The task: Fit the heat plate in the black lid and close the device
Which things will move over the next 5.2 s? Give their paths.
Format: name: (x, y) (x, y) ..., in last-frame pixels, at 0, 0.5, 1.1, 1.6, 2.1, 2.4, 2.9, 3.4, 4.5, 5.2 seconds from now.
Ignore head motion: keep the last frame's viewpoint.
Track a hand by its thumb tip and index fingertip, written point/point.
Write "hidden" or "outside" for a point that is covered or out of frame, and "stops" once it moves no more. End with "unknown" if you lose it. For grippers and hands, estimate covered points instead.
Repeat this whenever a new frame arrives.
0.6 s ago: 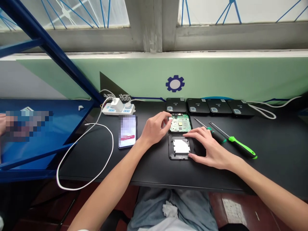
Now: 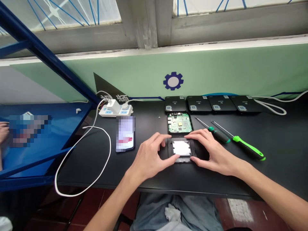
black lid with silver heat plate: (181, 149) (182, 150) (182, 150) (182, 151) (182, 149) (182, 149) (183, 149) (182, 150) (184, 148) (192, 149)
left hand: (177, 154)/(172, 138) (175, 159)/(173, 144) (176, 159)/(173, 144) (176, 158)/(173, 144) (174, 152)/(170, 138) (169, 146)/(169, 135) (183, 156)/(186, 140) (180, 156)/(185, 138) (182, 154)/(181, 142) (191, 162)/(175, 144)
right hand: (191, 157)/(185, 139) (193, 158)/(187, 140) (192, 157)/(187, 142) (193, 158)/(187, 141) (193, 158)/(187, 140) (193, 158)/(186, 141) (192, 158)/(186, 141) (191, 159)/(185, 143) (192, 159)/(188, 138) (196, 175)/(189, 127)

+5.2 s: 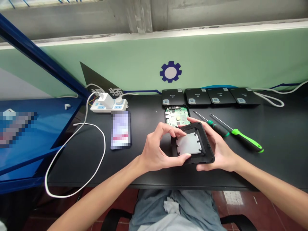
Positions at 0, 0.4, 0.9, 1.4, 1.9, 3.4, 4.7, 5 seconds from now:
black lid with silver heat plate: (191, 144) (194, 145) (199, 151) (195, 145) (184, 136) (187, 135) (188, 141) (188, 148)
left hand: (190, 158)/(173, 139) (177, 142)/(173, 131) (180, 134)/(174, 143) (185, 143)/(187, 139) (181, 134)/(181, 131) (178, 131)/(172, 136) (174, 124)/(172, 124) (179, 134)/(179, 131)
right hand: (195, 171)/(187, 121) (200, 172)/(188, 124) (221, 180)/(188, 124) (210, 172)/(187, 120) (199, 142)/(188, 122) (200, 137)/(191, 122) (201, 140)/(186, 122) (202, 147)/(183, 128)

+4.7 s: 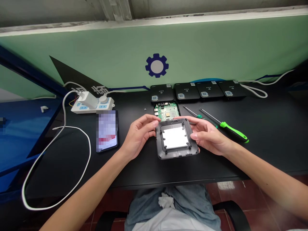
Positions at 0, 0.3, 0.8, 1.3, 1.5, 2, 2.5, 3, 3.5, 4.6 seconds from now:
black lid with silver heat plate: (176, 139) (176, 146) (174, 150) (174, 148) (174, 148) (173, 147) (174, 147) (179, 148) (180, 144) (194, 135)
left hand: (161, 122)/(159, 122) (167, 132)/(167, 128) (164, 134)/(165, 134) (163, 131)/(163, 133) (163, 131)/(162, 133) (161, 128)/(161, 131) (136, 137)/(140, 139) (121, 203)/(128, 204) (108, 199)/(115, 194) (187, 139)/(189, 141)
right hand: (189, 136)/(174, 119) (189, 143)/(171, 125) (186, 147)/(170, 128) (186, 147)/(170, 127) (186, 147)/(170, 127) (186, 146)/(172, 129) (187, 145)/(174, 133) (195, 146)/(177, 132) (195, 142)/(181, 129) (212, 126)/(188, 133)

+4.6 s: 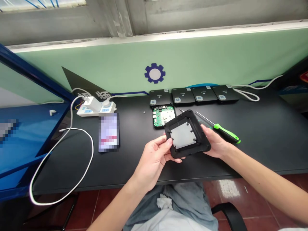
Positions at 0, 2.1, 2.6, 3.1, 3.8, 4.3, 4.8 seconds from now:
black lid with silver heat plate: (185, 135) (200, 118) (201, 121) (200, 120) (199, 119) stops
device base with green circuit board: (164, 116) (164, 116) (164, 116) (164, 116) (165, 125) (165, 125) (165, 133)
right hand: (200, 126)/(180, 133) (218, 105)/(184, 110) (218, 105)/(184, 112) (217, 105)/(184, 112) (214, 106)/(186, 111) (217, 105)/(185, 109) (213, 103)/(182, 110)

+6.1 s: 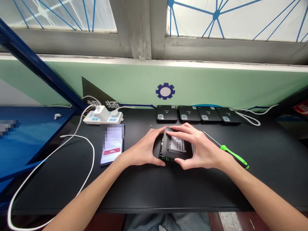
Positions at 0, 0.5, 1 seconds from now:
black lid with silver heat plate: (177, 144) (176, 146) (196, 126)
left hand: (166, 165)/(169, 127) (165, 166)/(169, 127) (167, 143)/(167, 124)
right hand: (178, 163)/(165, 134) (176, 162)/(167, 135) (211, 114)/(182, 117)

